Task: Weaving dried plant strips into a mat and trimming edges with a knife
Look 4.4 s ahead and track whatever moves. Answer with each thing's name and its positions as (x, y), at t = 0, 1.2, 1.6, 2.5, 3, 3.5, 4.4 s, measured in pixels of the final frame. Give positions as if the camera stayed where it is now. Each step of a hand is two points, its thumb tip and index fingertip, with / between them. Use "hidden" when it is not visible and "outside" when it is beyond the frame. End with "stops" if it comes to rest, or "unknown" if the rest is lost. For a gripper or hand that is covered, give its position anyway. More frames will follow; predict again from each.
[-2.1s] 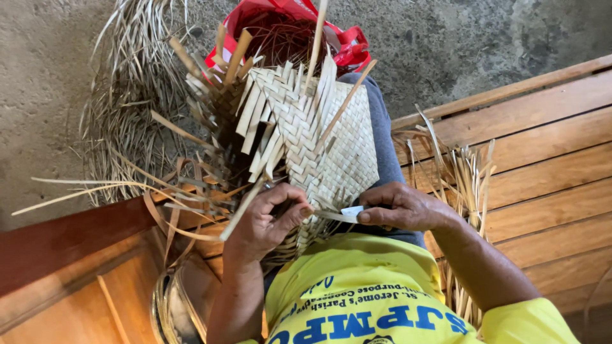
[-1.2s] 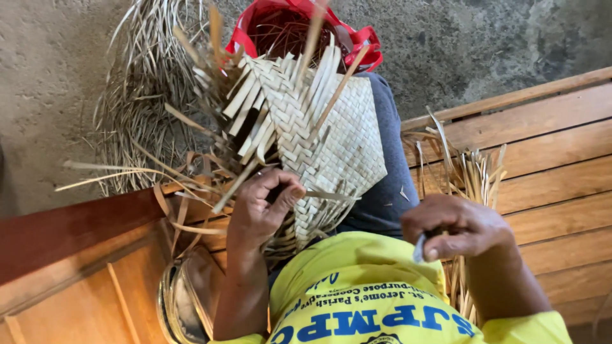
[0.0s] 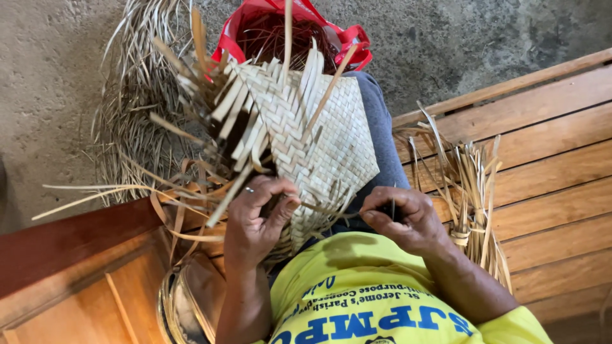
small knife with dark handle: (394, 207) (366, 212) (363, 202) (369, 208) (366, 205) (368, 204) (386, 223)
left hand: (297, 198)/(296, 190) (304, 206)/(302, 203) (308, 208)/(307, 207) (306, 206)/(305, 204) (306, 206)/(305, 204) (306, 205)/(305, 203) (262, 178)/(274, 165)
right hand: (360, 215)/(359, 213) (357, 224)/(343, 198) (355, 220)/(345, 188) (358, 219)/(345, 199) (357, 218)/(344, 196) (355, 217)/(343, 198) (378, 240)/(366, 214)

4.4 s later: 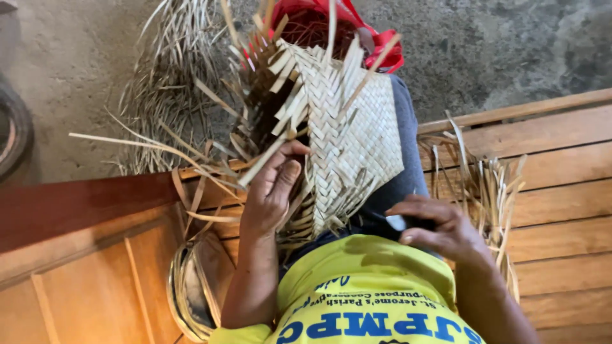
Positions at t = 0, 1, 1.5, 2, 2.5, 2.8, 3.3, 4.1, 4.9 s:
woven straw mat: (335, 136) (341, 137) (338, 143) (327, 147) (325, 143) stops
small knife with dark handle: (409, 224) (373, 233) (414, 232) (352, 237) (343, 223) (345, 225) (348, 200) (347, 199) (342, 198)
left hand: (294, 163)/(306, 153) (312, 159)/(317, 145) (308, 161)/(318, 156) (287, 191)/(288, 189) (295, 186)/(296, 184) (297, 185)/(295, 184) (304, 195)/(296, 181) (297, 200)/(288, 195) (304, 197)/(287, 203)
right hand: (400, 240)/(390, 213) (366, 241)/(354, 223) (416, 241)/(401, 221) (350, 238)/(341, 217) (333, 229)/(324, 210) (341, 232)/(332, 215) (346, 210)/(337, 186) (341, 205)/(335, 186) (336, 204)/(330, 185)

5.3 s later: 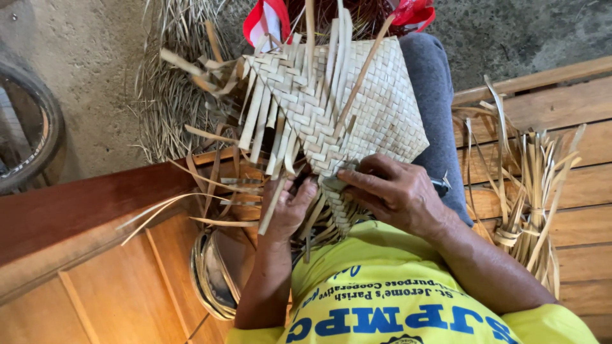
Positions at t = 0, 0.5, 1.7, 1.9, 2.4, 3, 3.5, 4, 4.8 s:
left hand: (314, 182)/(305, 190) (314, 186)/(307, 186) (308, 202)/(302, 197) (297, 192)/(294, 191) (288, 184)/(284, 183) (295, 175)/(291, 174) (289, 172)/(277, 167) (296, 165)/(285, 162) (302, 161)/(284, 165)
right hand: (349, 192)/(339, 177) (344, 193)/(338, 175) (342, 184)/(336, 167) stops

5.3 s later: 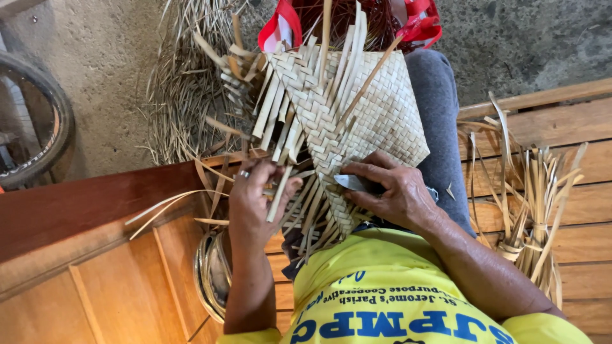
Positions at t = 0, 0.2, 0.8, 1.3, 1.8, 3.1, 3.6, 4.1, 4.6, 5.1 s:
small knife with dark handle: (364, 183) (364, 183) (363, 182) (362, 182) (362, 182) (363, 205) (371, 186) (399, 205) (395, 194) (368, 197)
left hand: (302, 183)/(286, 175) (301, 199)/(298, 196) (303, 163)/(299, 176) (310, 163)/(308, 165) (306, 167)/(303, 164) (330, 180)/(333, 181) (332, 185)/(333, 177) (335, 186)/(332, 186) (328, 188)/(334, 186) (327, 180)/(334, 192)
right hand: (346, 192)/(343, 169) (346, 192)/(343, 169) (346, 191)/(343, 169) (346, 191)/(343, 169) (347, 191)/(342, 167) (347, 197)/(349, 191) (344, 186)/(350, 189) (380, 205)/(384, 200) (366, 201)/(363, 185) (356, 206)/(352, 193)

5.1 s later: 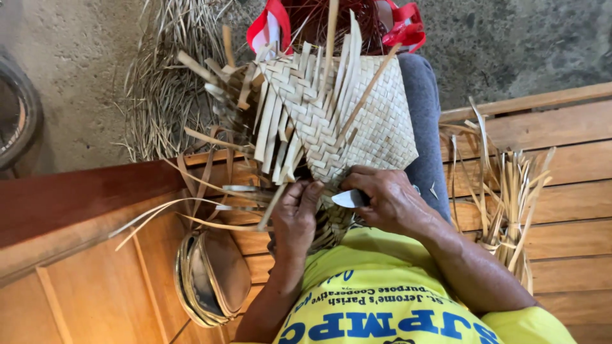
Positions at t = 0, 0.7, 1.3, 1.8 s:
small knife with dark handle: (358, 198) (369, 243) (373, 194) (372, 193)
left hand: (318, 181)/(324, 193) (339, 199)/(325, 196) (315, 179)/(304, 210) (318, 179)/(300, 212)
right hand: (346, 206)/(342, 194) (353, 237)/(348, 231) (361, 199)/(366, 185) (356, 198)/(359, 182)

